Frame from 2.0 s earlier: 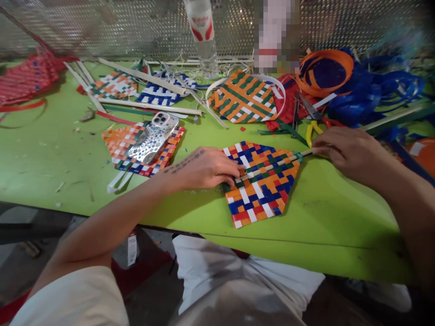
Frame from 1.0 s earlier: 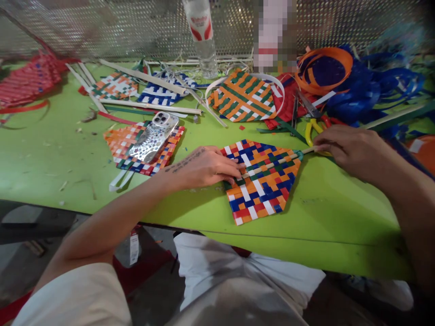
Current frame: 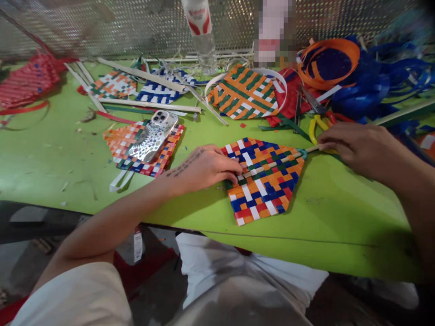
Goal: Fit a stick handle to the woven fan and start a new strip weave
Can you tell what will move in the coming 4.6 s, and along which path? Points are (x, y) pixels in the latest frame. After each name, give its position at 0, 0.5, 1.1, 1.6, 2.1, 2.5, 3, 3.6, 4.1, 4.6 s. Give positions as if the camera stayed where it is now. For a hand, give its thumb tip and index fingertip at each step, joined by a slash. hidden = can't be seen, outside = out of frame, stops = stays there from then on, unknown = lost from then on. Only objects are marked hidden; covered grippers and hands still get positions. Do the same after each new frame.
multicolored woven fan: (263, 178) (264, 178) (263, 178) (263, 178) (264, 178) (265, 178) (266, 178) (265, 179) (263, 179) (256, 159)
bamboo stick handle: (326, 144) (325, 144) (326, 144) (325, 143) (329, 141) (330, 139) (335, 139) (332, 142) (329, 145) (327, 143)
left hand: (237, 174)/(241, 176) (237, 172)/(242, 177) (235, 171)/(245, 179) (238, 171)/(246, 177) (237, 171)/(244, 178) (235, 170)/(244, 178) (235, 170)/(245, 178) (235, 170)/(244, 178) (230, 168)/(248, 168) (233, 170)/(244, 148)
right hand: (326, 141)/(321, 148) (325, 141)/(319, 147) (328, 140)/(320, 146) (324, 142)/(320, 148) (326, 139)/(322, 145) (329, 136)/(323, 142) (336, 134)/(327, 144) (327, 139)/(321, 148) (322, 143)/(319, 152) (317, 142)/(316, 144)

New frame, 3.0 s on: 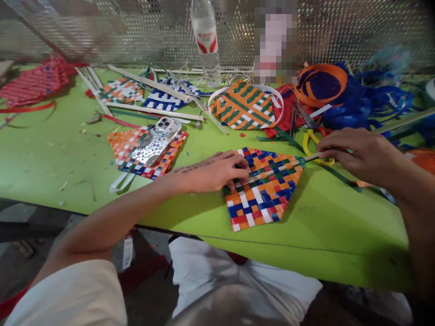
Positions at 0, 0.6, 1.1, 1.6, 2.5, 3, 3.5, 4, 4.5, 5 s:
multicolored woven fan: (262, 186) (261, 187) (259, 187) (253, 168) (253, 164) (241, 138) (236, 137) (236, 138) (238, 136) (238, 134)
bamboo stick handle: (325, 153) (323, 155) (320, 158) (319, 156) (319, 155) (308, 152) (299, 147) (297, 150) stops
left hand: (234, 177)/(242, 185) (233, 177)/(242, 185) (229, 175)/(246, 176) (232, 177)/(243, 157) (231, 167)/(240, 147) (222, 132)/(221, 135) (211, 128)/(210, 124) (213, 130)/(215, 127) (213, 130)/(214, 127) (214, 134)/(221, 127)
right hand: (326, 149)/(318, 157) (318, 152)/(314, 160) (314, 156)/(311, 163) (309, 154)/(309, 156) (309, 151)/(309, 157) (303, 152)/(297, 153) (309, 147)/(302, 149) (309, 150)/(300, 154) (311, 148)/(303, 151) (308, 151)/(300, 154)

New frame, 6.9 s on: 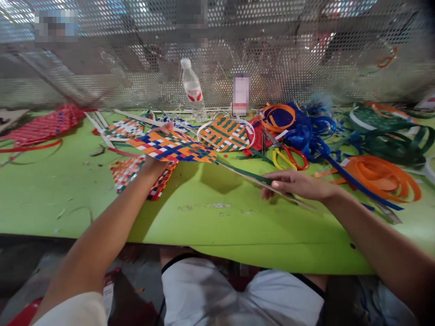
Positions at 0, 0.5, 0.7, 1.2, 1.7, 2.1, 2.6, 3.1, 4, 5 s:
multicolored woven fan: (173, 147) (190, 114) (179, 74) (152, 117) (138, 121) (147, 135) (145, 139) (148, 137) (159, 136) (162, 122)
bamboo stick handle: (230, 168) (231, 138) (235, 129) (202, 146) (199, 150) (199, 153) (197, 151) (197, 150) (204, 149) (209, 146)
right hand: (272, 183)/(262, 189) (268, 170)/(271, 175) (262, 165)/(262, 169) (260, 171)/(264, 176) (262, 168)/(266, 175) (262, 169)/(270, 178) (268, 161)/(268, 167) (264, 164)/(265, 175) (261, 168)/(267, 178) (259, 172)/(268, 176)

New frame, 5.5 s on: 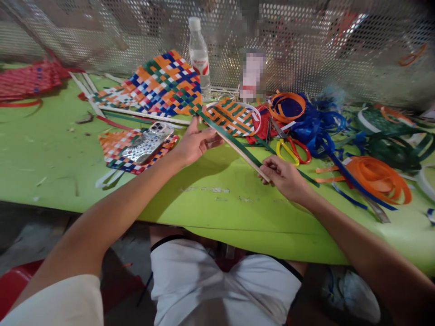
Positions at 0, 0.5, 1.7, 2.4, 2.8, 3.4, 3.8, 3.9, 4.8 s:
multicolored woven fan: (165, 85) (171, 92) (172, 95) (167, 94) (167, 95) (165, 95) (169, 94) (168, 92) (170, 95)
left hand: (217, 131)/(210, 111) (217, 126)/(214, 126) (218, 127)/(213, 118) (211, 127)/(208, 119) (215, 128)/(208, 119) (217, 133)/(207, 118) (218, 135)/(210, 118) (217, 133)/(211, 118) (219, 132)/(215, 124)
right hand: (257, 167)/(263, 173) (254, 171)/(259, 179) (253, 168)/(257, 176) (258, 166)/(261, 165) (259, 165)/(260, 164) (257, 164)/(261, 166) (259, 164)/(263, 169) (259, 164)/(263, 170) (257, 171)/(262, 176)

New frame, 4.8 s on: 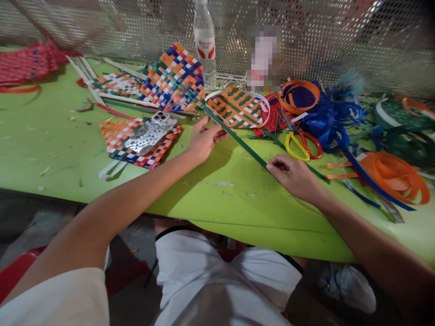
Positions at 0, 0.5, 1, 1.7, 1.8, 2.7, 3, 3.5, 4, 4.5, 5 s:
multicolored woven fan: (174, 81) (175, 80) (175, 81) (166, 83) (164, 86) (177, 76) (176, 77) (177, 80) (165, 81) (162, 83) (162, 84)
bamboo stick handle: (214, 119) (214, 119) (215, 119) (213, 118) (213, 119) (217, 118) (218, 118) (215, 120) (209, 117) stops
left hand: (225, 123)/(222, 114) (226, 122)/(221, 111) (226, 122)/(222, 111) (213, 116)/(215, 111) (213, 114)/(214, 112) (228, 123)/(223, 121) (230, 123)/(223, 122) (232, 126)/(222, 123) (223, 121)/(213, 119) (222, 118)/(211, 116) (220, 118)/(209, 119)
right hand: (265, 166)/(270, 171) (265, 167)/(269, 172) (265, 167)/(270, 173) (265, 165)/(276, 166) (265, 165)/(277, 165) (263, 162)/(262, 166) (262, 165)/(262, 163) (263, 166)/(259, 161) (266, 165)/(261, 154) (269, 159)/(263, 149) (274, 155)/(263, 149)

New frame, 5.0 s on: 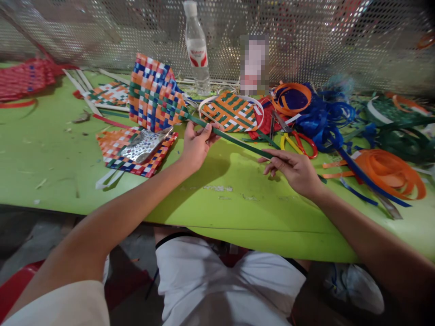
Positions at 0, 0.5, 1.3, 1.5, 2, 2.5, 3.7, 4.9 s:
multicolored woven fan: (155, 94) (153, 94) (152, 86) (165, 78) (197, 68) (175, 95) (179, 101) (175, 94)
bamboo stick handle: (200, 123) (198, 123) (201, 121) (206, 121) (221, 113) (216, 124) (216, 134) (212, 129)
left hand: (214, 123)/(204, 124) (212, 123)/(202, 122) (218, 124)/(207, 120) (222, 127)/(213, 119) (208, 111)/(210, 118) (195, 110)/(192, 115) (202, 119)/(196, 120) (195, 112)/(190, 114)
right hand: (268, 158)/(258, 152) (270, 161)/(259, 149) (264, 163)/(259, 159) (260, 171)/(255, 167) (261, 173)/(262, 175) (259, 173)/(261, 168) (254, 180)/(259, 182) (266, 162)/(256, 161)

